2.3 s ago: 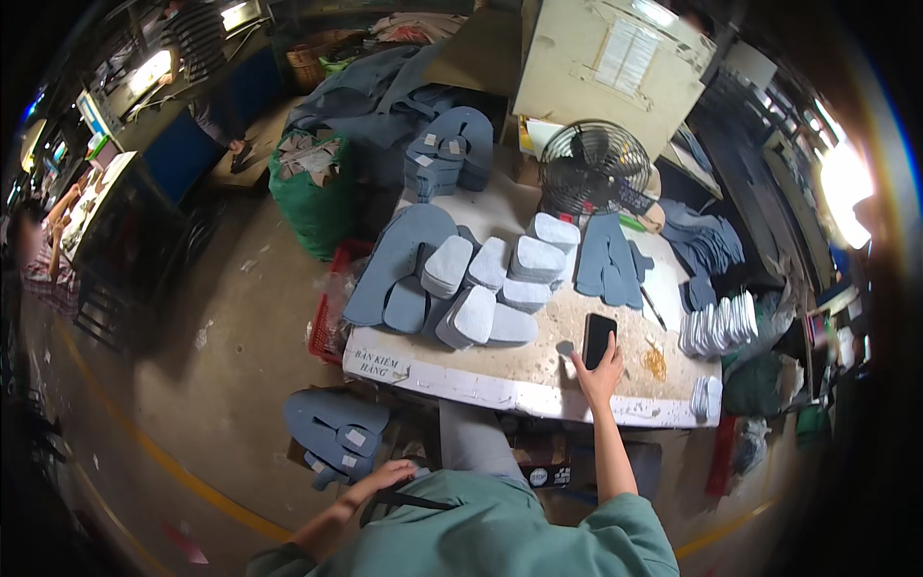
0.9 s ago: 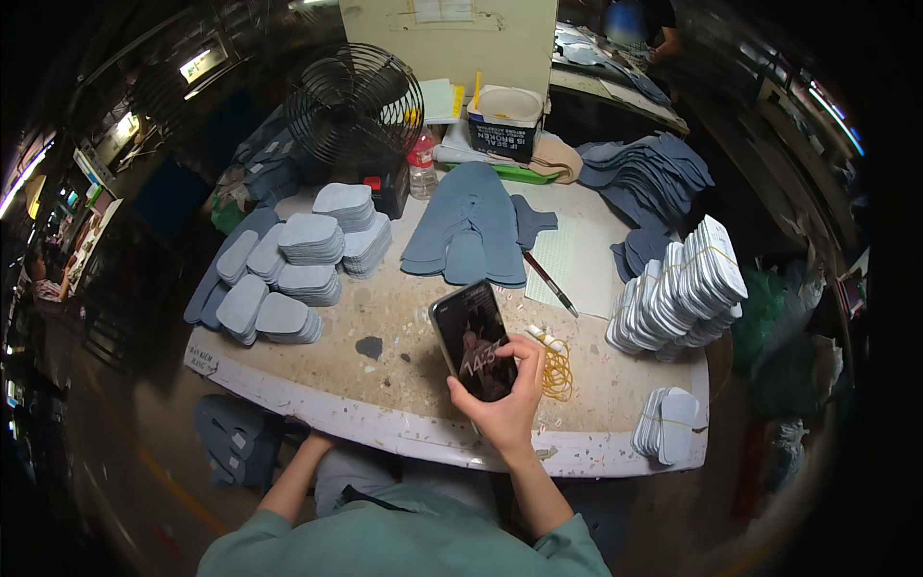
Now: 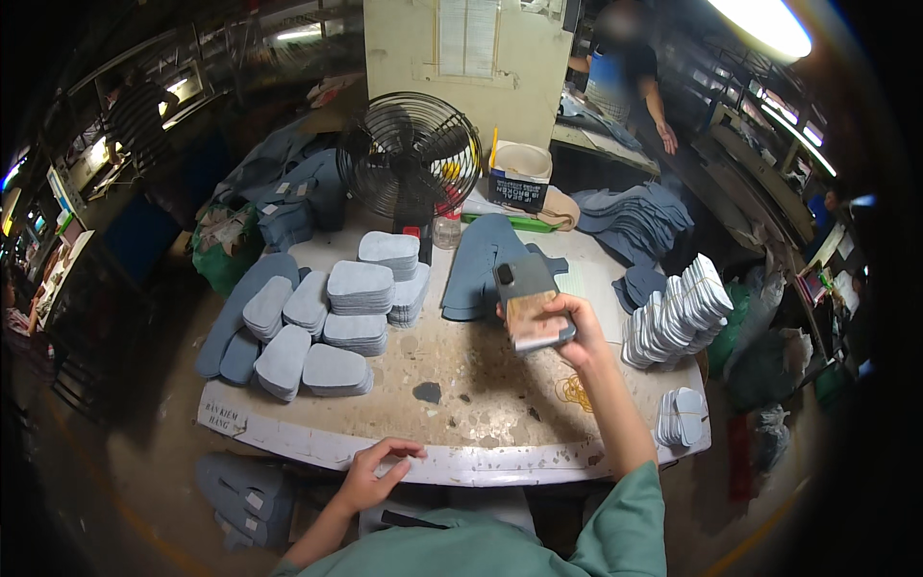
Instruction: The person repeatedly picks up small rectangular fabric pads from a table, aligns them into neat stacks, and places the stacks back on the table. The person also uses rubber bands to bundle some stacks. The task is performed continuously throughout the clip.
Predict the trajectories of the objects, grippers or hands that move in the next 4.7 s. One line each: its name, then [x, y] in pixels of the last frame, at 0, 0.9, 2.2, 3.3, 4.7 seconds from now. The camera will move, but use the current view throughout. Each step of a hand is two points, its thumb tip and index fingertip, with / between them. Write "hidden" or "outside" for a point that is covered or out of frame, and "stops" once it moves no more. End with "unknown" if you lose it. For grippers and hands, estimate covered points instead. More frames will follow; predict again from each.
smartphone: [532, 303] [522, 168] hidden hidden [513, 162]
left hand: [407, 466]/[416, 452] [435, 464]/[434, 457] [435, 466]/[431, 453] [435, 460]/[437, 453] [423, 531]/[406, 527]
right hand: [548, 300]/[518, 297] [537, 156]/[541, 164] [494, 160]/[491, 150] [412, 222]/[423, 208] [680, 298]/[722, 284]

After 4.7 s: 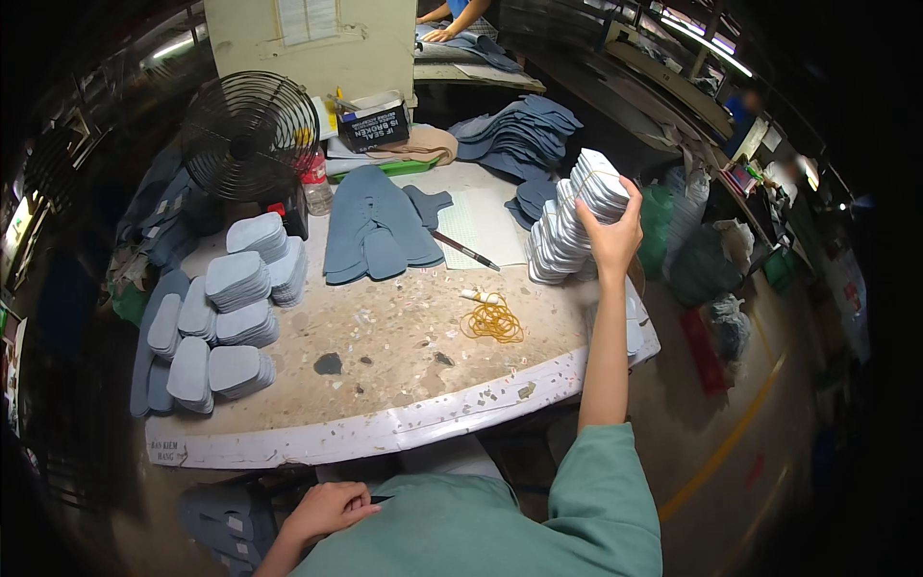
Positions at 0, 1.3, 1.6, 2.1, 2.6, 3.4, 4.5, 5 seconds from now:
stack of pale grey fabric pads: [583, 206] [581, 213] [584, 209] [363, 357] [365, 383] [348, 389] stops
stack of pale grey fabric pads: [601, 183] [611, 206] stops
yellow rubber band: hidden [581, 202] [510, 250] [358, 352] [363, 377] hidden hidden hidden
yellow rubber band: [603, 176] [618, 198] hidden hidden hidden hidden hidden hidden
left hand: [377, 508]/[361, 508] [446, 436]/[443, 427] [451, 433]/[450, 422] [361, 388]/[338, 338] [364, 395]/[359, 357] [343, 409]/[337, 380] [341, 407]/[337, 382] [335, 407]/[339, 382]
right hand: [578, 201]/[624, 177] [560, 229]/[591, 204] [580, 221]/[606, 204] [387, 399]/[394, 372] [393, 370]/[384, 362] [429, 366]/[424, 349] [397, 368]/[392, 351] [388, 377]/[383, 358]

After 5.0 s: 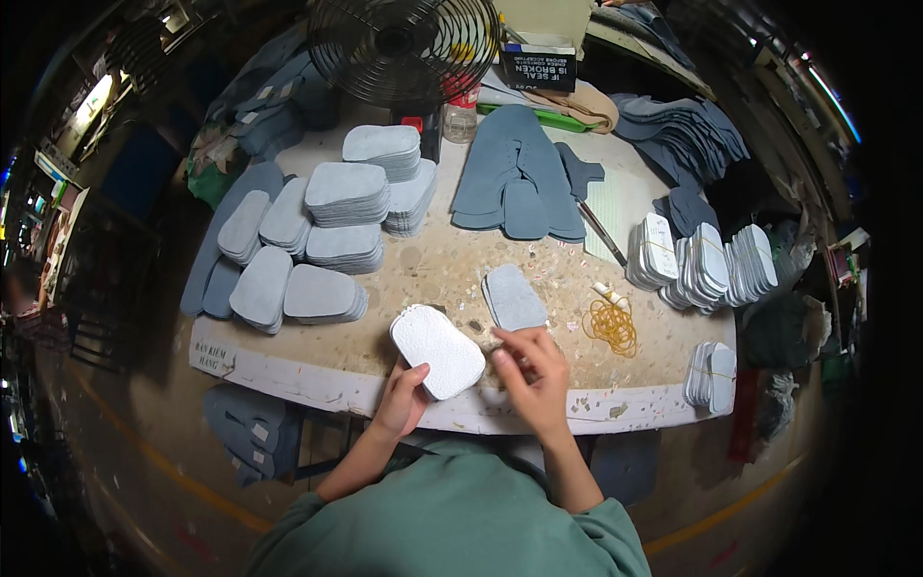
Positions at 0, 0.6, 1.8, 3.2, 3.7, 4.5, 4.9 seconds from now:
right hand: [495, 354]/[497, 331] [522, 337]/[528, 317] [488, 358]/[495, 330] [504, 351]/[502, 336] [512, 351]/[516, 332] [515, 345]/[519, 322] [482, 367]/[486, 341]

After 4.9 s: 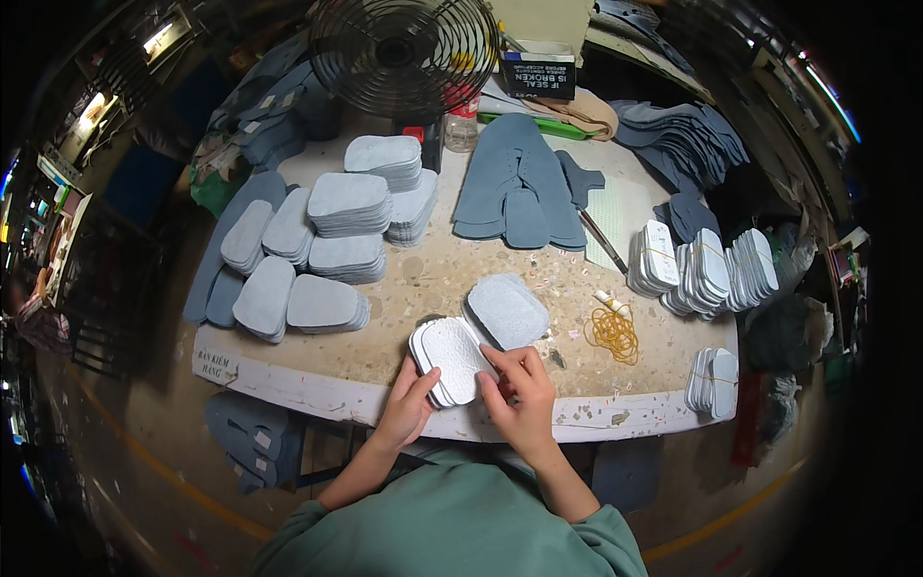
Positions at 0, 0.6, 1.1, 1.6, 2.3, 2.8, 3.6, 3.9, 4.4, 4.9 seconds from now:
right hand: [484, 376]/[488, 350] [505, 366]/[507, 339] [504, 367]/[505, 340] [503, 368]/[503, 344] [498, 372]/[495, 346] [491, 375]/[492, 349] [509, 365]/[507, 338] [504, 362]/[503, 336] [512, 354]/[513, 328] [534, 347]/[532, 321]

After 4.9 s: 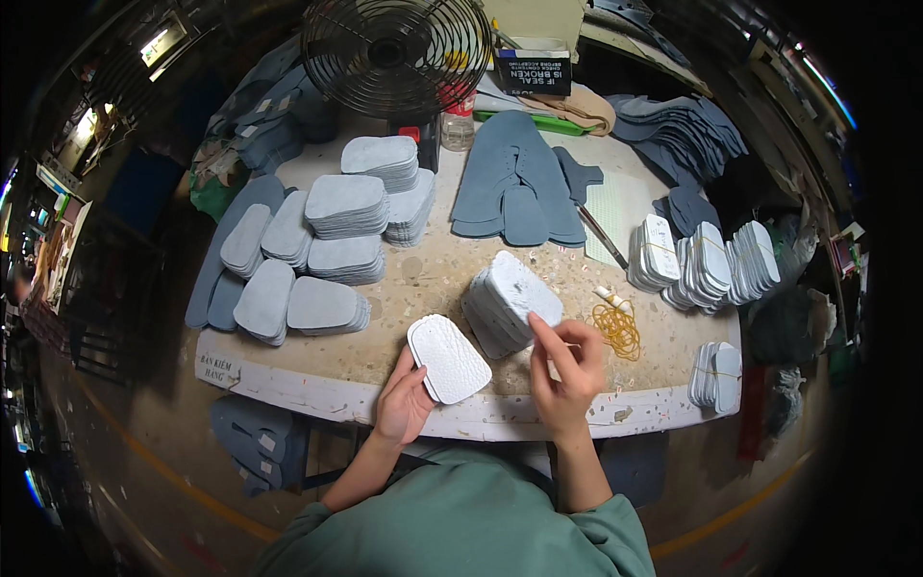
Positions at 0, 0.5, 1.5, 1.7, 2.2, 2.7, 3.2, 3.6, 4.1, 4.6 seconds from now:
stack of pale grey fabric pads: [448, 359] [447, 358] [511, 308] [507, 308] [495, 336] [477, 373] [468, 389] [452, 385] [461, 383] [454, 391]
left hand: [422, 368]/[426, 328] [431, 375]/[430, 329] [454, 377]/[447, 326] [479, 366]/[454, 312] [501, 372]/[455, 314] [465, 413]/[451, 339] [478, 430]/[435, 340] [467, 418]/[426, 327] [474, 425]/[431, 337] [460, 422]/[440, 358]
right hand: [534, 344]/[531, 319] [529, 352]/[530, 326] [547, 288]/[548, 277] [509, 255]/[520, 270] [480, 326]/[491, 275] [517, 375]/[520, 314] [516, 400]/[509, 331] [463, 412]/[465, 345] [511, 372]/[491, 322] [486, 388]/[479, 347]

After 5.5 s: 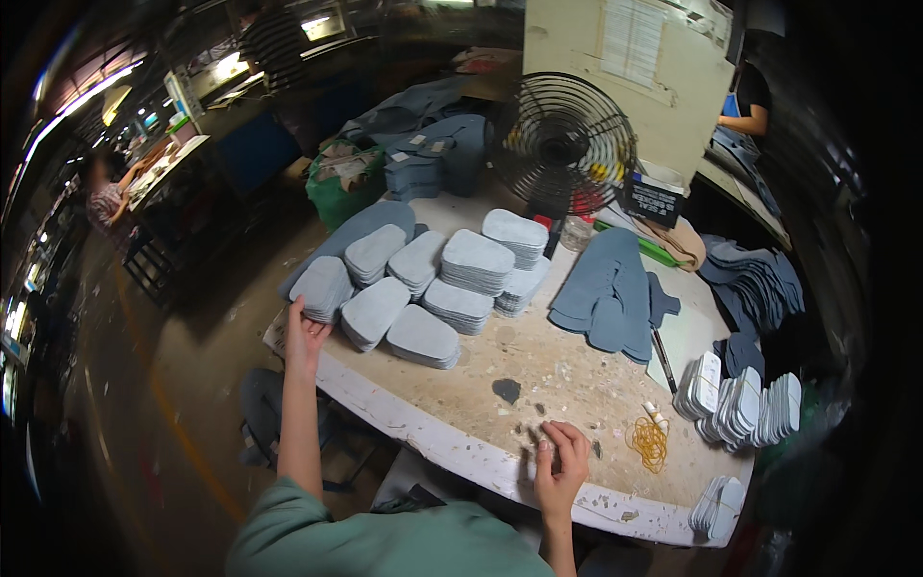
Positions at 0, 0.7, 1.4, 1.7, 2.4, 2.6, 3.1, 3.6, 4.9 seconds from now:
stack of pale grey fabric pads: [783, 404] [783, 404] [781, 403] [788, 413] [494, 415] [502, 423] [482, 384] [502, 418] [507, 414]
yellow rubber band: hidden [792, 404] [789, 398] [794, 409] [501, 414] [517, 426] [502, 504] hidden hidden
left hand: [296, 295]/[309, 294] [465, 432]/[466, 415] [511, 471]/[520, 468] [514, 469]/[526, 456] [477, 393]/[513, 390] [490, 404]/[515, 402] [459, 365]/[483, 356] [487, 402]/[510, 391] [486, 428]/[493, 393]
right hand: [543, 446]/[546, 428] [643, 434]/[655, 417] [768, 416]/[795, 411] [770, 426]/[798, 429] [533, 440]/[545, 421] [526, 441]/[535, 433] [508, 488]/[512, 484] [580, 453]/[591, 433] [528, 435]/[547, 402]

